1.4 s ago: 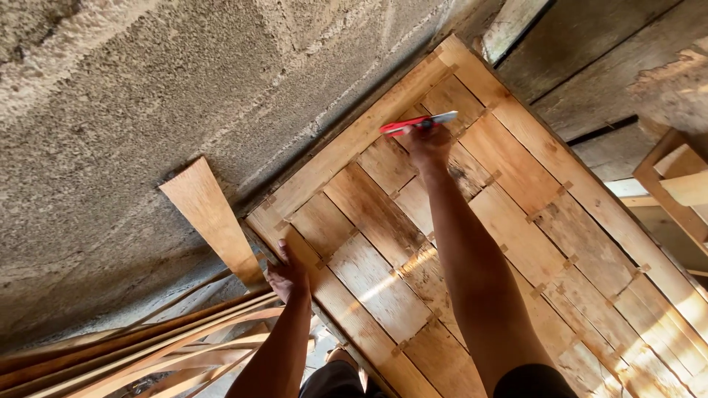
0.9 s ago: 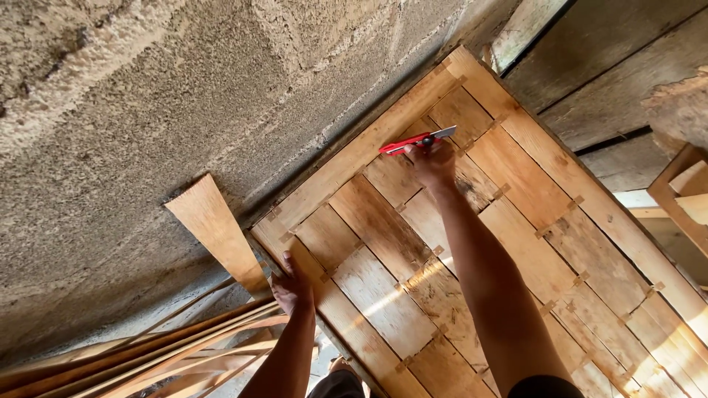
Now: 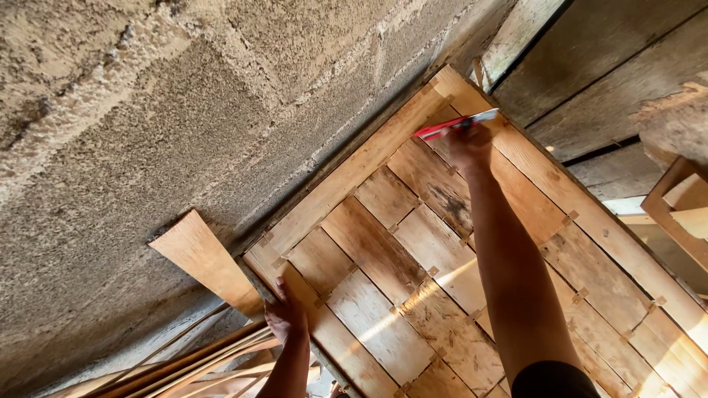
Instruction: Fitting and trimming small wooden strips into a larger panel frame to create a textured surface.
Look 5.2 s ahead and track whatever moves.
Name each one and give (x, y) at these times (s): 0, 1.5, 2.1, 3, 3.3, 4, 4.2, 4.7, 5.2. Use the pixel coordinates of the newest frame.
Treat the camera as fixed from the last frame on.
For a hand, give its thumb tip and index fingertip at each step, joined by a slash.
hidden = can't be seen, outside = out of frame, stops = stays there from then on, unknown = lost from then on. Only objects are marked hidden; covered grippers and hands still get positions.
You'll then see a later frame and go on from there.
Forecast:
red utility knife: (456, 124) (534, 150) (497, 169) (526, 213) (511, 212) (483, 230) (480, 232) (453, 254) (417, 291)
left hand: (278, 280)/(270, 294) (271, 277)/(274, 295) (268, 274)/(265, 295) (263, 272)/(262, 296) (261, 276)/(262, 297) (261, 267)/(262, 292) (260, 267)/(262, 293) (262, 266)/(266, 290) (264, 270)/(256, 286)
right hand: (441, 134)/(450, 135) (524, 146)/(526, 151) (487, 165)/(491, 173) (516, 211)/(522, 216) (507, 213)/(512, 215) (476, 231)/(480, 233) (469, 234)/(471, 242) (445, 259)/(448, 260) (408, 292)/(410, 293)

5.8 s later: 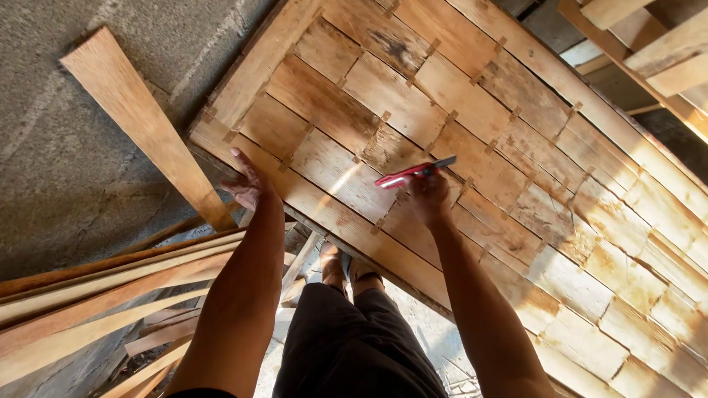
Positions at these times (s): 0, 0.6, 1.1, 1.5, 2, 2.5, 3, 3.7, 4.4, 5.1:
red utility knife: (415, 172) (421, 211) (414, 209) (439, 192) (499, 284) (493, 232) (506, 244) (488, 310) (514, 326) outside
left hand: (235, 148)/(221, 184) (340, 205)/(329, 181) (364, 232)/(361, 204) (363, 231)/(362, 204) (419, 242)/(414, 205) (444, 292)/(455, 253) (470, 245)/(463, 205) (472, 267)/(476, 227) (467, 287)/(480, 258) (484, 272)/(474, 246)
right hand: (403, 179)/(408, 182) (413, 212)/(417, 211) (405, 213)/(409, 214) (433, 193)/(437, 192) (491, 293)/(492, 286) (497, 234)/(500, 234) (502, 244)/(503, 246) (485, 311)/(489, 313) (510, 324)/(509, 322) outside

